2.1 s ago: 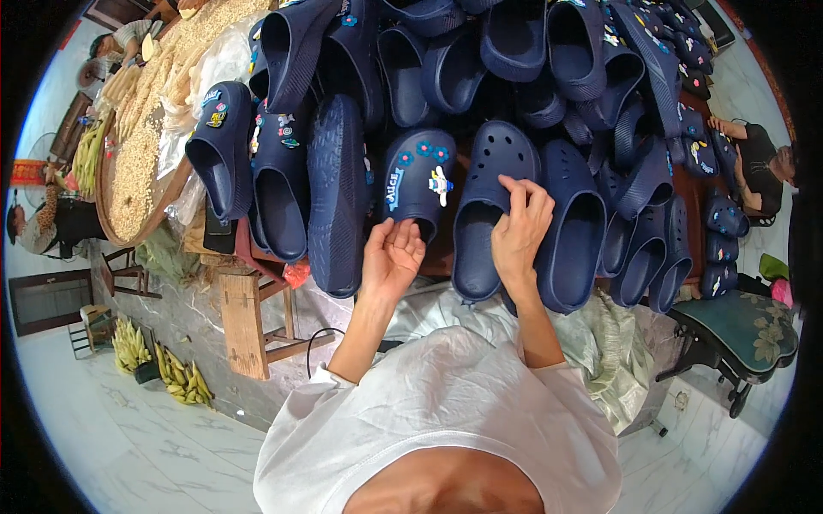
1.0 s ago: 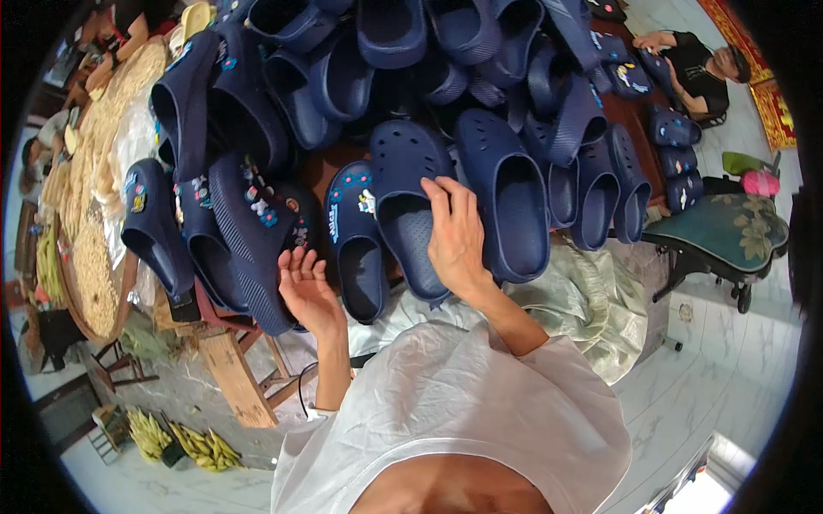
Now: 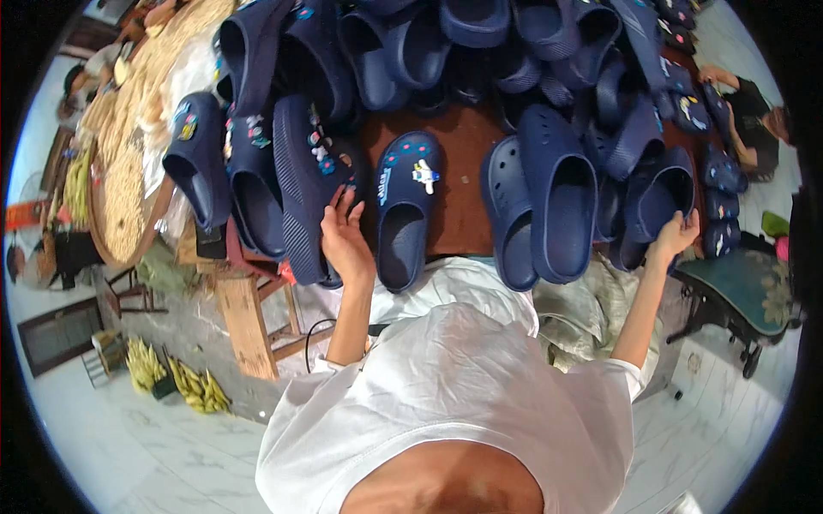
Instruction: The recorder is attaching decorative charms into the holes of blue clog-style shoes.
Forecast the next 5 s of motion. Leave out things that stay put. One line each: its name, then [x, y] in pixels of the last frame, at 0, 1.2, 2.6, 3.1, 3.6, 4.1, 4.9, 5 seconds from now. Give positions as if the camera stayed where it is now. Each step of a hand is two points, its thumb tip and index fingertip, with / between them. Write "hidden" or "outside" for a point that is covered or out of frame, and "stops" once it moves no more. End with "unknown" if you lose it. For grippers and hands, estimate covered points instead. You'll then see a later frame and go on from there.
navy clog with flower and Alice charms: [406, 209] [406, 209] [431, 212] [433, 209] [431, 210] [431, 212] [422, 215] [423, 215]
white cartoon character charm: [426, 176] [426, 176] [451, 174] [455, 174] [452, 175] [471, 160] hidden hidden
left hand: [321, 209]/[331, 192] [301, 217]/[314, 197] [390, 226]/[384, 207] [434, 198]/[415, 170] [432, 200]/[414, 172] [425, 203]/[403, 179] [404, 200]/[394, 180] [403, 201]/[395, 181]
right hand: [678, 209]/[692, 207] [438, 216]/[433, 183] [446, 181]/[465, 166] [436, 180]/[466, 173] [438, 179]/[458, 174] [459, 156]/[466, 145] [435, 168]/[440, 144] [428, 167]/[439, 141]

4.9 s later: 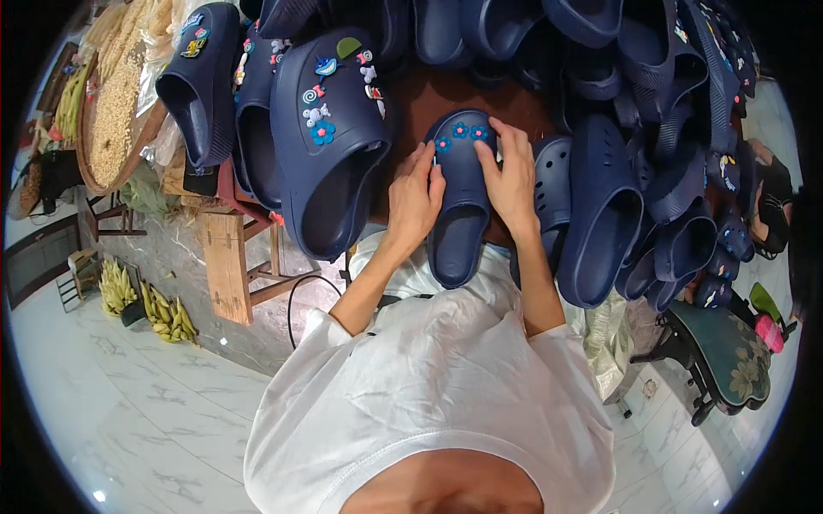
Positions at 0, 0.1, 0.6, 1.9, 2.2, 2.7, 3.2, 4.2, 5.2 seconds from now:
navy clog with flower and Alice charms: [460, 197] [461, 197] [464, 195] [467, 203] [469, 196] [471, 191] [469, 204] [463, 206] [488, 182]
blue flower charm: [478, 132] [479, 133] hidden hidden hidden hidden [514, 120] stops
blue flower charm: [460, 130] [460, 130] [460, 130] [501, 111] [493, 111] stops
left hand: [438, 170]/[430, 145] [435, 170]/[431, 146] [446, 174]/[433, 159] [456, 165]/[454, 129] [459, 159]/[468, 140] [457, 155]/[461, 148] [464, 164]/[451, 177] [536, 108]/[516, 114] [412, 187]/[422, 177]
right hand: [481, 145]/[493, 121] [474, 142]/[493, 118] [489, 127]/[495, 118] [458, 136]/[473, 135] [491, 121]/[497, 119] [488, 123]/[493, 110] [481, 155]/[483, 144] [493, 188]/[500, 169] [533, 231]/[563, 184]

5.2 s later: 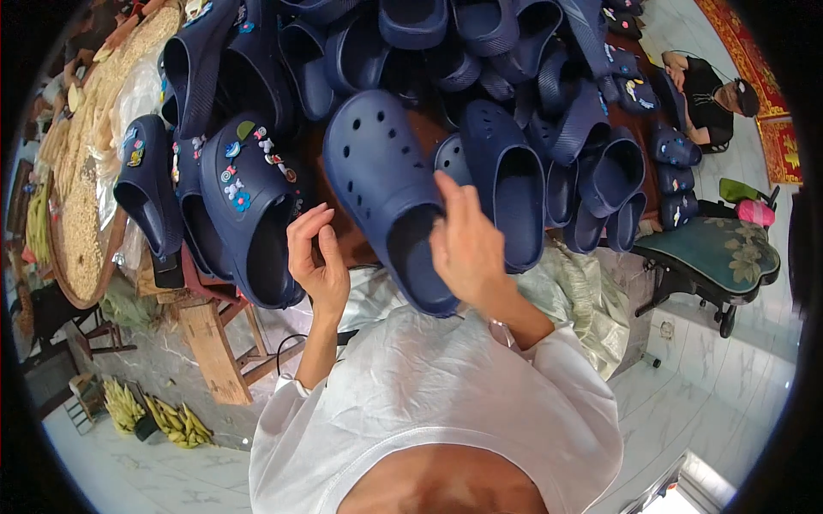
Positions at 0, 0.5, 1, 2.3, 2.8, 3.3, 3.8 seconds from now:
navy clog with flower and Alice charms: [390, 199] [571, 110] [558, 110] stops
navy clog with assorted charms: [253, 208] [253, 208] [254, 212] [372, 239] stops
left hand: [326, 225]/[330, 214] [330, 233]/[316, 217] [265, 213]/[274, 196] [372, 174]/[369, 152] [385, 177]/[389, 157] [390, 179]/[397, 171] [394, 174]/[392, 172]
right hand: [441, 223]/[445, 173] [598, 119]/[618, 110] [595, 120]/[617, 113] [378, 183]/[393, 150] [391, 172]/[396, 164] [392, 189]/[399, 183] [391, 186]/[405, 185]

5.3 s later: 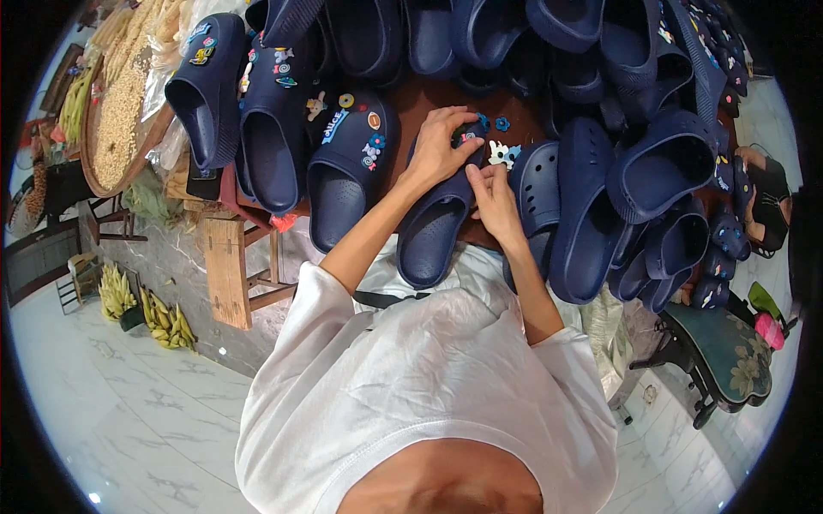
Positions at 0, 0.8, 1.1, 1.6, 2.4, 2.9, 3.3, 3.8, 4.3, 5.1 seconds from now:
left hand: [477, 143]/[474, 118] [465, 126]/[470, 119] [483, 119]/[477, 120] [463, 160]/[464, 135] [454, 149]/[446, 134] [468, 139]/[475, 120] [445, 156]/[441, 131] [451, 157]/[445, 133] [449, 155]/[445, 136] [440, 169]/[432, 153]
right hand: [469, 170]/[482, 175] [481, 170]/[487, 173] [466, 173]/[482, 185] [472, 176]/[480, 188] [474, 136]/[472, 118] [511, 137]/[510, 120] [457, 138]/[461, 116] [459, 136]/[468, 130] [461, 136]/[469, 131] [449, 146]/[447, 133]

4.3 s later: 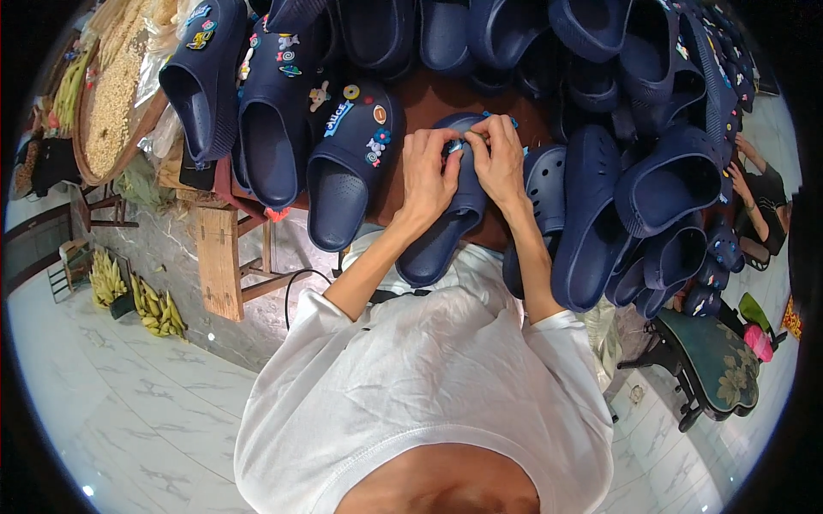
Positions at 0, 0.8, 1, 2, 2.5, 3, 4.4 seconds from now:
blue and white whale charm: [454, 146] [448, 140] [448, 140] [448, 140] [448, 140] [467, 135] hidden
left hand: [457, 152]/[454, 133] [446, 167]/[439, 150] [447, 159]/[436, 146] [433, 157]/[427, 158] [430, 142]/[424, 147] [468, 131]/[457, 121] [448, 127]/[443, 126]
right hand: [470, 133]/[478, 130] [457, 144]/[456, 130] [460, 142]/[456, 131] [462, 140]/[457, 130] [464, 139]/[460, 129] [480, 139]/[487, 128] [461, 125]/[471, 109]

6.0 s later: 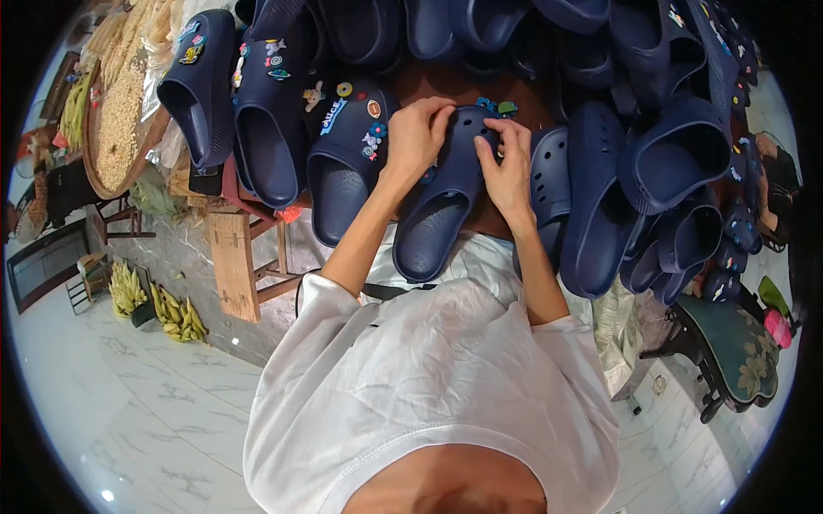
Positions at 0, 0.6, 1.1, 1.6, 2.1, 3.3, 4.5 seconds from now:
grey koala charm: hidden hidden hidden [432, 164] [431, 162] hidden [520, 116]
left hand: [451, 106]/[450, 101] [510, 99]/[518, 94] [438, 154]/[419, 142] [433, 175]/[420, 165] [429, 181]/[415, 165] [420, 192]/[409, 165] [416, 185]/[425, 164]
right hand: [475, 140]/[487, 121] [489, 153]/[494, 138] [478, 150]/[479, 135] [455, 147]/[455, 135] [445, 153]/[431, 146] [426, 163]/[425, 159] [490, 156]/[517, 126]

